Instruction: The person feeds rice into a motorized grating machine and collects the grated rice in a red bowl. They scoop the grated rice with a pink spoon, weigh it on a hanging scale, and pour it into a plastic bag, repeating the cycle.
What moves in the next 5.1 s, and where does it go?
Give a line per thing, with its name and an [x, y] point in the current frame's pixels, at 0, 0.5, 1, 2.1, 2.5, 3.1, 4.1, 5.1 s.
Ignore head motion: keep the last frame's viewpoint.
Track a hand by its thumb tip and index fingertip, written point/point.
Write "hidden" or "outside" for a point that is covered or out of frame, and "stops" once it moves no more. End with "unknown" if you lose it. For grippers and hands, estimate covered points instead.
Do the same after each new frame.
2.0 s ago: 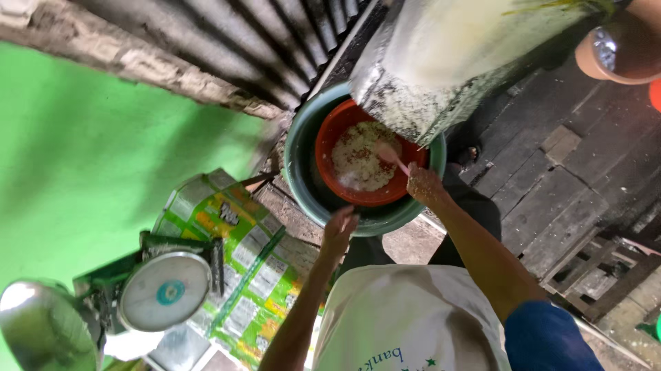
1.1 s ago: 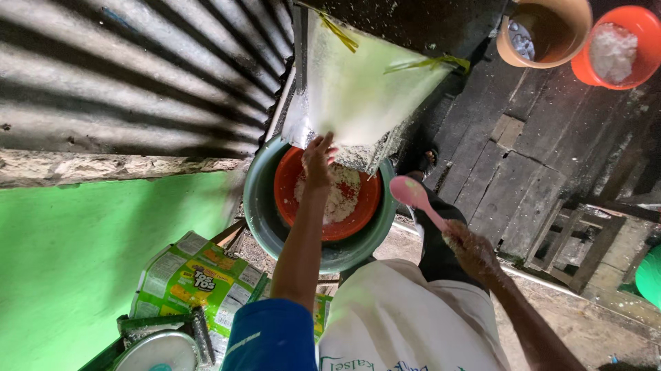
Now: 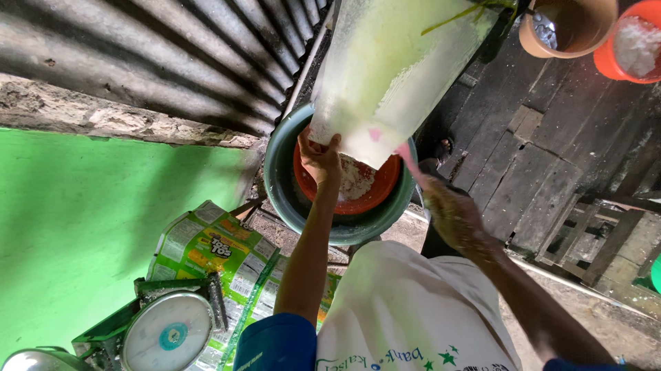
pink plastic spoon: [398, 149] [460, 80] [380, 164] [404, 46] [385, 167] [384, 86] [364, 126] [394, 84]
left hand: [337, 136]/[309, 122] [332, 140]/[310, 129] [336, 136]/[313, 124] [334, 147]/[318, 132] [333, 146]/[312, 130] [313, 153]/[305, 139] [323, 153]/[320, 148] [318, 155]/[314, 148]
right hand: [428, 198]/[425, 185] [464, 120]/[460, 99] [405, 185]/[395, 169] [435, 102]/[430, 90] [403, 181]/[395, 175] [388, 139]/[390, 130] [372, 162]/[369, 170] [379, 119]/[372, 132]

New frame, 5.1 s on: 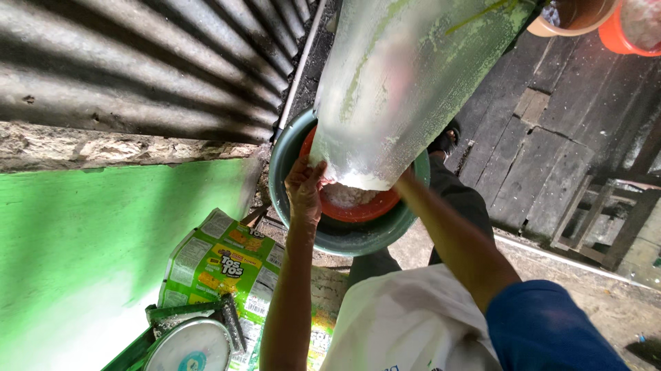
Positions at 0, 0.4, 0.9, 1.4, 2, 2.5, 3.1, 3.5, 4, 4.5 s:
pink plastic spoon: [398, 82] [364, 166] [389, 41] [395, 52] [384, 121] [376, 169] [394, 154] [397, 136] [393, 166] [543, 79]
translucent plastic chute flap: [408, 82] [411, 76] [412, 74] [414, 73] [410, 63] [410, 60] [399, 64] [397, 70] [405, 50] [405, 50]
left hand: [324, 165]/[319, 158] [325, 160]/[322, 153] [327, 158]/[324, 148] [327, 157]/[323, 147] [332, 137]/[330, 133] [335, 126]/[329, 117] [330, 130]/[323, 133] [328, 134]/[324, 134] [324, 138]/[301, 125] [428, 51]/[370, 44]
right hand: [384, 121]/[377, 134] [368, 177]/[364, 188] [389, 80]/[382, 92] [384, 85]/[375, 98] [377, 135]/[371, 141] [374, 185]/[373, 186] [427, 200]/[421, 180] [420, 173]/[416, 154] [425, 193]/[420, 179] [590, 119]/[572, 114]

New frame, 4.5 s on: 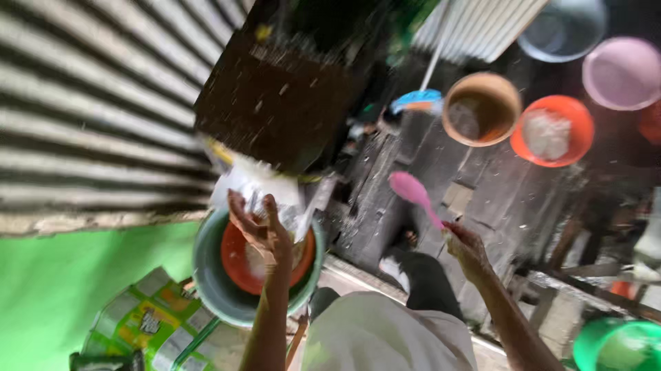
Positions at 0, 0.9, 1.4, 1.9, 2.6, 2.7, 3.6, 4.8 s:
pink plastic spoon: [416, 196] outside outside [320, 15] hidden hidden hidden hidden
left hand: [268, 194]/[231, 187] [276, 140]/[224, 160] [242, 146]/[203, 179] [230, 159]/[212, 192] stops
right hand: [446, 232]/[440, 225] [498, 34]/[485, 26] outside [329, 6]/[319, 8] [309, 18]/[308, 24] [307, 24]/[310, 31] [311, 29]/[315, 30] [306, 59]/[306, 66]

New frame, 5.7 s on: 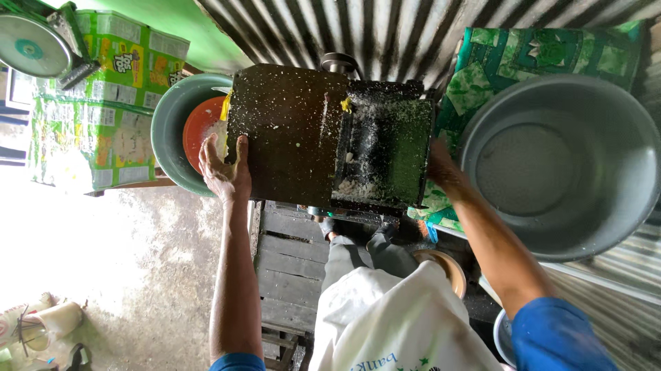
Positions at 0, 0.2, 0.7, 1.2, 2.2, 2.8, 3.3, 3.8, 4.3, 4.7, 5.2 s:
pink plastic spoon: hidden hidden hidden hidden hidden hidden hidden [504, 191] [474, 247] [437, 250] [264, 253]
translucent plastic chute flap: hidden hidden hidden hidden hidden hidden hidden [223, 141] [223, 141] [223, 141] [205, 148]
left hand: [244, 138]/[212, 134] [243, 138]/[213, 134] [244, 138]/[214, 135] [244, 139]/[212, 135] [244, 136]/[205, 132] [243, 136]/[205, 133] [249, 135]/[211, 133] [237, 151]/[229, 140] [255, 152]/[256, 157] [271, 139]/[274, 141] [243, 153]/[254, 146]
right hand: [415, 136]/[405, 139] [428, 131]/[408, 132] [432, 175]/[428, 169] [401, 172]/[395, 171] [390, 154]/[385, 156] [400, 132]/[396, 145] [445, 179]/[448, 180] [512, 229]/[511, 227] [446, 264]/[452, 265] [420, 261]/[421, 256] [240, 273]/[243, 266]

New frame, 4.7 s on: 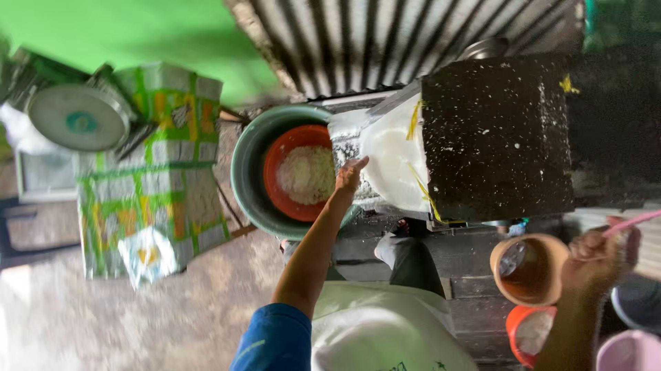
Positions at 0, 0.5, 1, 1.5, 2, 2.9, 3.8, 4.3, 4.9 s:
pink plastic spoon: [635, 221] [383, 282] [375, 194] [346, 192] [321, 190] [441, 169] [428, 188] [438, 173] [377, 179]
translucent plastic chute flap: [396, 157] [380, 171] [337, 178] [341, 182] [338, 170] [349, 176] [354, 169] [361, 167] [363, 169]
left hand: [370, 153]/[360, 156] [340, 177]/[340, 167] [309, 193]/[303, 183] [309, 202]/[304, 189] [303, 196]/[297, 186] [306, 197]/[297, 189] [310, 193]/[304, 183] stops
right hand: [613, 239]/[611, 234] [364, 313]/[364, 304] [351, 210]/[344, 211] [405, 180]/[396, 180] [319, 212]/[313, 214] [409, 189]/[400, 187] [390, 192]/[381, 189] [393, 186]/[391, 183] [339, 198]/[342, 197]

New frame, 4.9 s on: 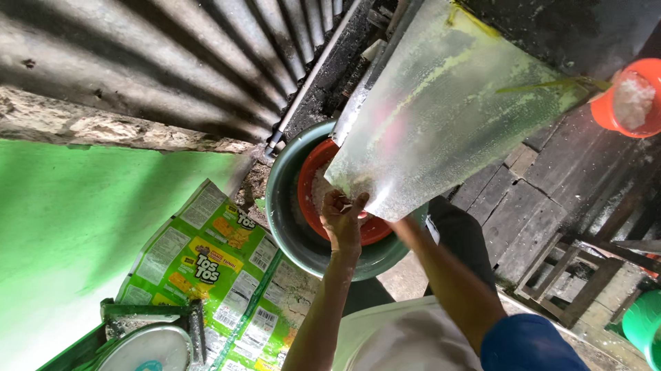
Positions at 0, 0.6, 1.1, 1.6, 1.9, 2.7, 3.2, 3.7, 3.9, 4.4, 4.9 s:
pink plastic spoon: [388, 129] hidden hidden [400, 132] [370, 149] [361, 209] [386, 202] [392, 172] [389, 140] outside hidden
red bowl of grated rice: [336, 193] [336, 193] [336, 193] [336, 193] [336, 193] [350, 184] [349, 186] [332, 207] [299, 217] outside outside
translucent plastic chute flap: [442, 113] [447, 114] [447, 123] [444, 126] [439, 124] [400, 127] [400, 127] [400, 127] [400, 127] [400, 127] hidden
left hand: [364, 196]/[350, 193] [367, 198]/[353, 195] [365, 194]/[349, 190] [365, 192]/[345, 185] [369, 192]/[338, 176] [323, 215]/[319, 211] [323, 215]/[317, 208] [291, 243]/[289, 233] [253, 271]/[249, 260] outside outside
right hand: [378, 177]/[378, 174] [381, 184]/[378, 185] [407, 113]/[403, 119] [386, 171]/[381, 179] [374, 179]/[371, 181] [385, 227]/[379, 216] [412, 220]/[413, 211] [399, 210]/[399, 205] [384, 198]/[382, 196] outside outside

